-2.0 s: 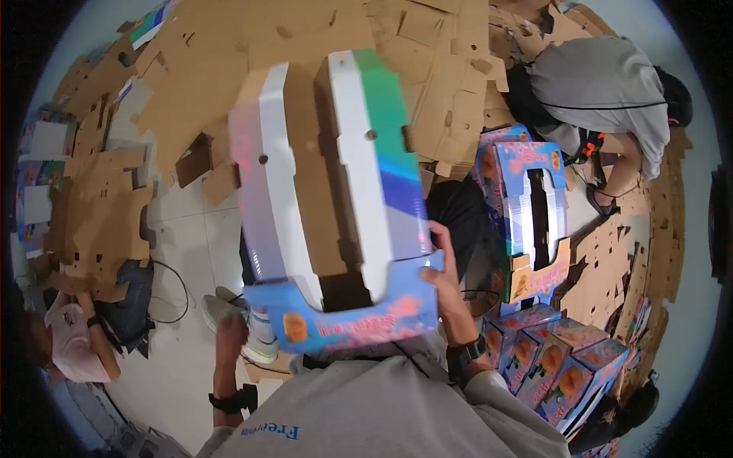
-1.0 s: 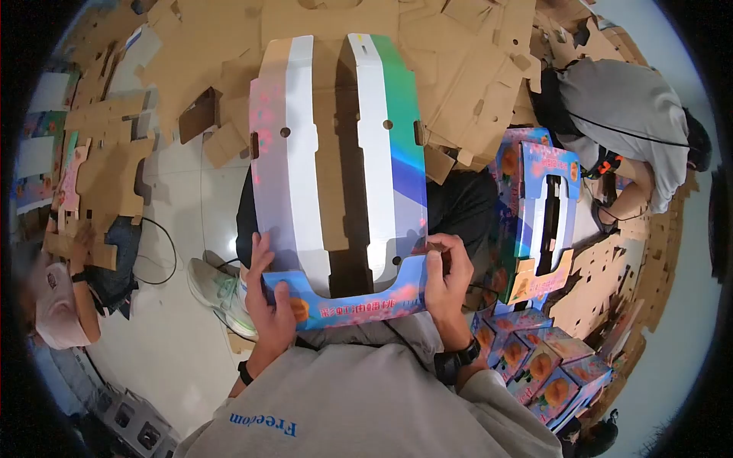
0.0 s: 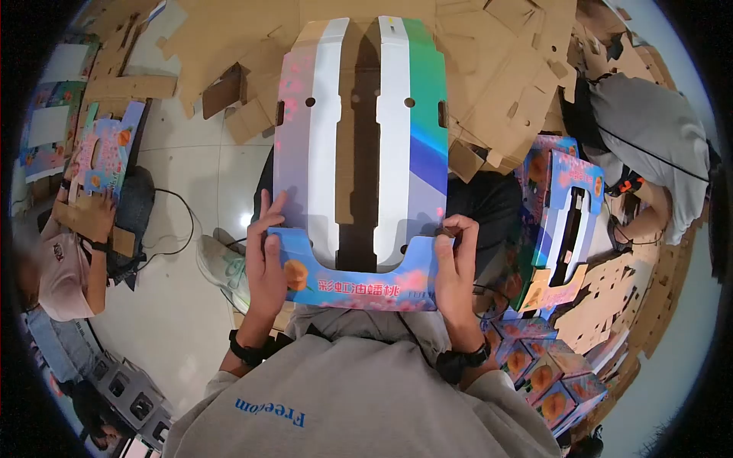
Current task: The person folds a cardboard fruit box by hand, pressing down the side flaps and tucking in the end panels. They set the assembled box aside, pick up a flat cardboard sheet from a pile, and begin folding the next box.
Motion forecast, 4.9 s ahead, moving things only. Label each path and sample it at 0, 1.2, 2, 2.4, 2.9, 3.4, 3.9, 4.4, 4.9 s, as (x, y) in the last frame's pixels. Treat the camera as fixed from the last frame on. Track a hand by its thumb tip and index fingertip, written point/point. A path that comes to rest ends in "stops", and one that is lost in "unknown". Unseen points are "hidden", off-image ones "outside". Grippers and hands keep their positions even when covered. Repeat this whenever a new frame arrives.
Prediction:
printed fruit box with blue and orange ends: (361, 169) (399, 175) (389, 154) (384, 156) (386, 160) (383, 160) (387, 158) (380, 159) (380, 162)
left hand: (274, 234)/(283, 220) (320, 225)/(337, 206) (313, 237)/(292, 168) (304, 218)/(316, 190) (296, 232)/(289, 201) (299, 227)/(289, 187) (305, 246)/(296, 197) (289, 230)/(289, 195) (305, 260)/(285, 228)
right hand: (438, 237)/(445, 220) (450, 242)/(465, 209) (437, 221)/(444, 196) (433, 224)/(443, 198) (434, 233)/(444, 203) stops

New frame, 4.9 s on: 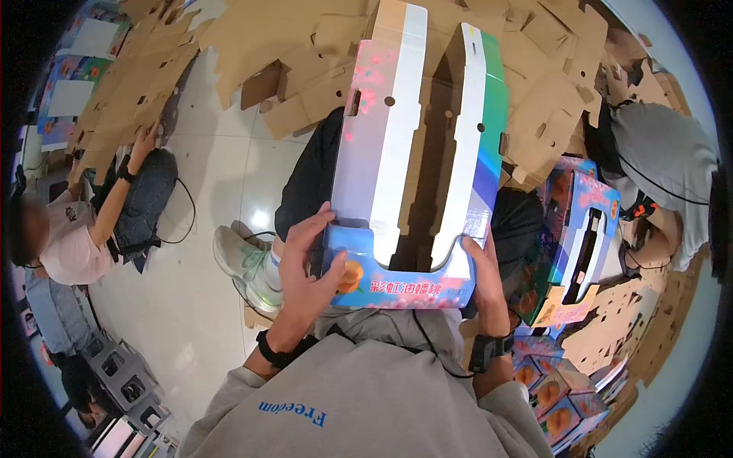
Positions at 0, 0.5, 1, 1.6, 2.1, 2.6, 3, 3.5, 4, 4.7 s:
printed fruit box with blue and orange ends: (421, 167) (422, 172) (406, 189) (401, 195) (396, 209) (394, 218) (389, 216) (399, 216) (394, 207) (402, 206)
left hand: (341, 256)/(326, 221) (337, 249)/(338, 225) (313, 249)/(320, 214) (388, 126)/(375, 78) (384, 102)/(374, 82) (379, 100)/(370, 100) (373, 97)/(364, 96) (361, 123)/(365, 95) (308, 100)/(309, 93) (279, 53)/(292, 39)
right hand: (463, 238)/(471, 214) (463, 240)/(470, 217) (455, 260)/(469, 224) (451, 134)/(470, 95) (437, 122)/(456, 88) (430, 125)/(449, 103) (422, 115)/(437, 104) (474, 103)/(473, 104) (487, 125)/(485, 130) (545, 92)/(503, 91)

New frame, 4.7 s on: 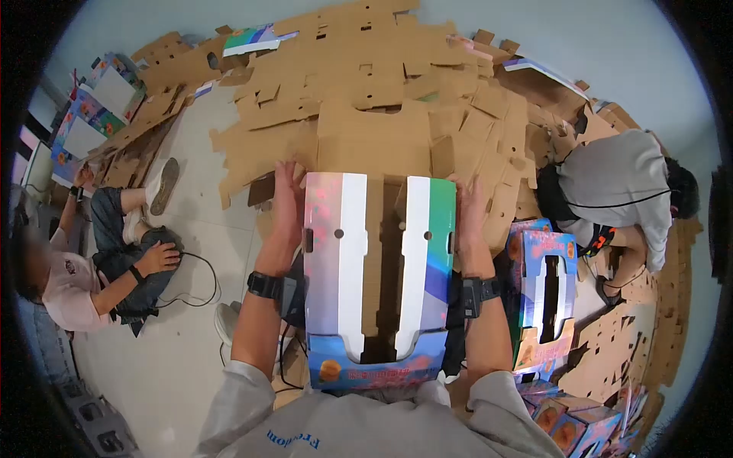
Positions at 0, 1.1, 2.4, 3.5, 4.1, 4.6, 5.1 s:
printed fruit box with blue and orange ends: (378, 275) (432, 281) (440, 294) stops
left hand: (290, 164)/(296, 153) (378, 201)/(374, 171) (413, 211)/(412, 207) (414, 240)/(423, 224) (412, 243)/(417, 227) (422, 243)/(418, 231) (414, 238)/(418, 222)
right hand: (473, 174)/(443, 181) (493, 219)/(489, 203) (501, 238)/(501, 234) (499, 240)/(487, 242) stops

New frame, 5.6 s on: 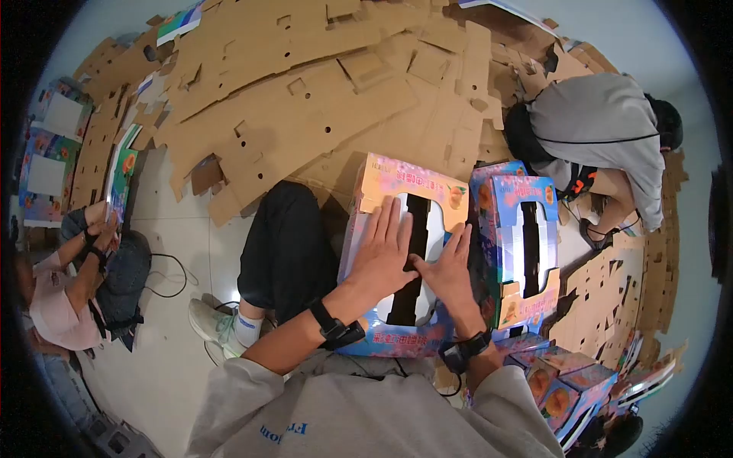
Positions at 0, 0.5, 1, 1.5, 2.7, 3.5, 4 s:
printed fruit box with blue and orange ends: (405, 258) (405, 253) (409, 256) (471, 223) (546, 259) (546, 256) (545, 250)
printed fruit box folded from a flat sheet: hidden hidden hidden hidden hidden (352, 134) (336, 150)
left hand: (414, 268)/(409, 215) (391, 257)/(406, 225) (341, 257)/(343, 232) (341, 291)/(344, 278) (341, 210)/(350, 206) (343, 143)/(351, 136) (368, 226)/(377, 225)
right hand: (417, 255)/(465, 225) (423, 256)/(452, 219) (411, 263)/(438, 231) (478, 252)/(495, 214) (542, 253)/(553, 251) stops

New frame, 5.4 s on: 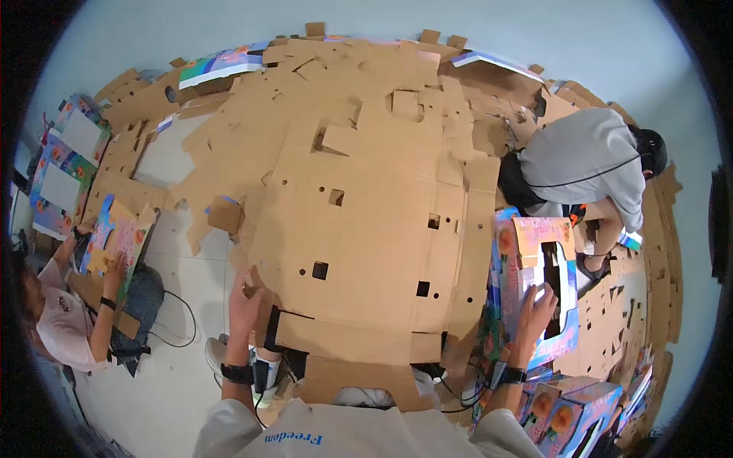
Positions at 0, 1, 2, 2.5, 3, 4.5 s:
printed fruit box folded from a flat sheet: (369, 246) (350, 246) (345, 234) (349, 230) (347, 248) (337, 256)
left hand: (258, 289)/(252, 270) (265, 361)/(255, 340) (312, 327)/(303, 301) (311, 326)/(299, 300) (324, 342)/(322, 316) (257, 325)/(237, 292)
right hand: (536, 287)/(546, 286) (425, 327)/(422, 313) (474, 311)/(466, 289) (451, 301)/(456, 287) (421, 329)/(423, 313) (403, 323)/(407, 303)

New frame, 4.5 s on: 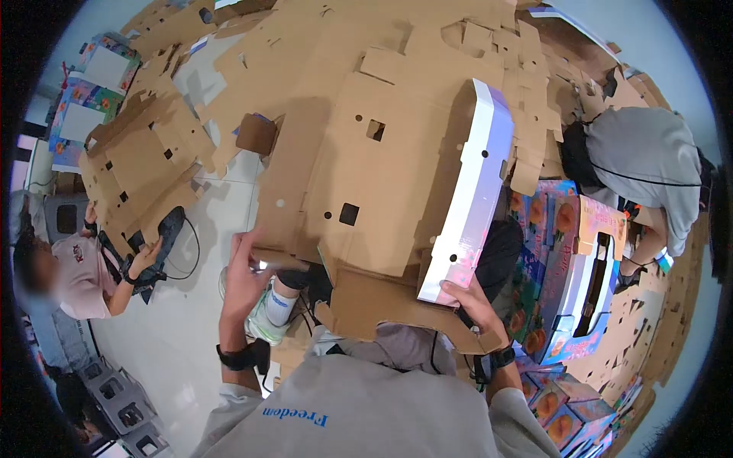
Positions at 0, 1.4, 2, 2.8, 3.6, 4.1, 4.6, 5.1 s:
printed fruit box folded from a flat sheet: (384, 195) (408, 194) (405, 192) (404, 189) (413, 219) (415, 218) (416, 218) (431, 241)
left hand: (278, 266)/(260, 226) (386, 269)/(418, 257) (344, 265)/(338, 223) (339, 242)/(338, 211) (322, 268)/(312, 238) (342, 279)/(340, 245) (346, 254)/(343, 225) (409, 309)/(410, 296)
right hand: (443, 284)/(449, 260) (453, 299)/(454, 288) (461, 274)/(463, 251) (453, 242)/(450, 231) (446, 292)/(454, 271) (448, 291)/(452, 272) (448, 285)/(459, 264) (434, 298)/(444, 278)

